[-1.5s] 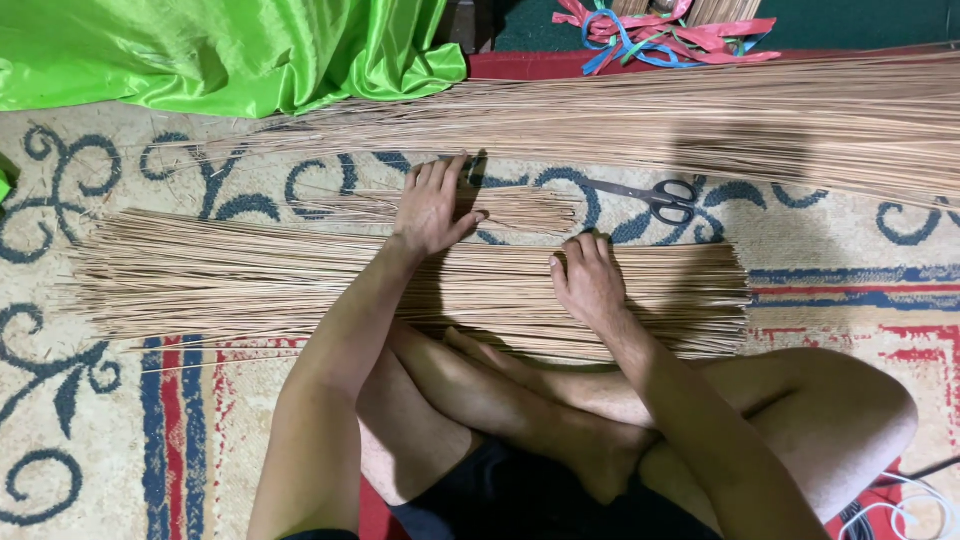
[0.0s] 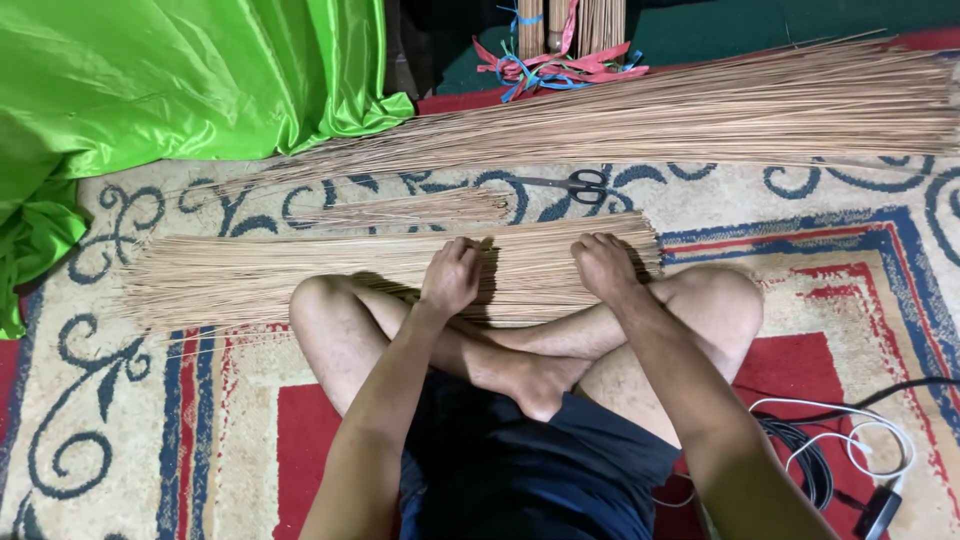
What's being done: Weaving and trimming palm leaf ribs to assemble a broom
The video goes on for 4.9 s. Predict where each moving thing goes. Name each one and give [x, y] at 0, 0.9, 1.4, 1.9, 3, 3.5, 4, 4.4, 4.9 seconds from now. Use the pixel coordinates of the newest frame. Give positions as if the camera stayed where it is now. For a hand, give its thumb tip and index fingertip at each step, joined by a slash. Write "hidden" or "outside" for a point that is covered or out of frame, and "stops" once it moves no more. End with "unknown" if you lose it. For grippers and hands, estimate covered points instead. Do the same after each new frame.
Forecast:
thin palm leaf ribs: hidden hidden [324, 298] [329, 349] [303, 413] [285, 348] [284, 344] [284, 339] [290, 337]
small dark trimming blade: [486, 245] [478, 272] [472, 291] [513, 293] [521, 311] hidden hidden hidden hidden
left hand: [478, 264]/[475, 259] [514, 271]/[507, 247] [463, 289]/[472, 282] [505, 296]/[510, 302] [517, 306]/[519, 323] [503, 309]/[511, 310] [477, 304]/[490, 297] [439, 289]/[445, 280] [443, 287]/[449, 275]
right hand: [576, 261]/[580, 256] [600, 257]/[597, 247] [628, 275]/[615, 266] [596, 263]/[605, 249] [597, 264]/[615, 250] [554, 299]/[553, 298] [560, 286]/[556, 284] [585, 264]/[586, 247] [580, 274]/[578, 263]

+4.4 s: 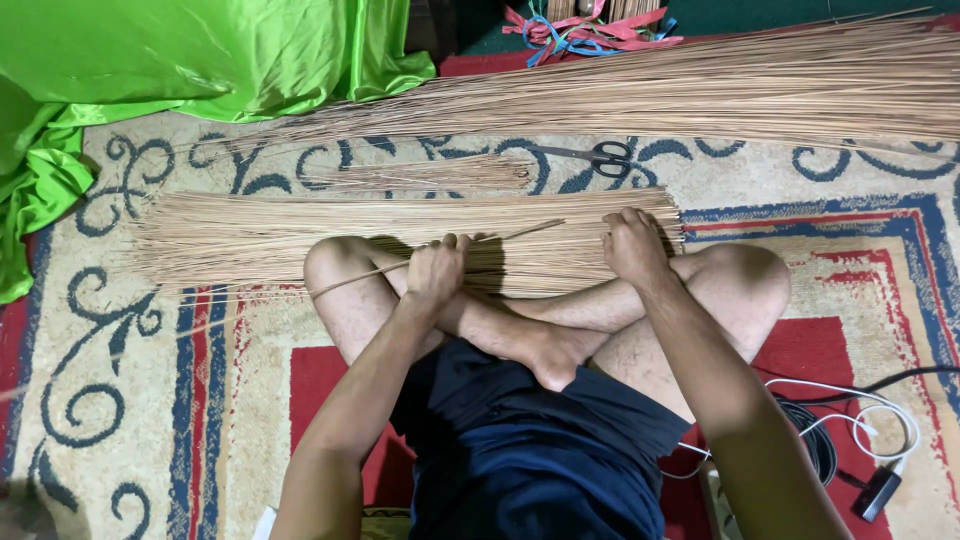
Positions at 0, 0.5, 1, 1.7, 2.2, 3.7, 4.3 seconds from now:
thin palm leaf ribs: [297, 300] [303, 299] [288, 298] [286, 299] [285, 302] [337, 313] [332, 316]
left hand: [454, 257]/[459, 248] [458, 255]/[464, 244] [457, 255]/[463, 247] [455, 255]/[463, 247] [456, 254]/[462, 248] [473, 263]/[485, 257] [504, 276]/[527, 260]
right hand: [602, 239]/[604, 222] [595, 249]/[593, 238] [593, 247]/[594, 239] [591, 248]/[593, 238] [595, 248]/[595, 237] [634, 244]/[647, 230] [630, 243]/[652, 226]

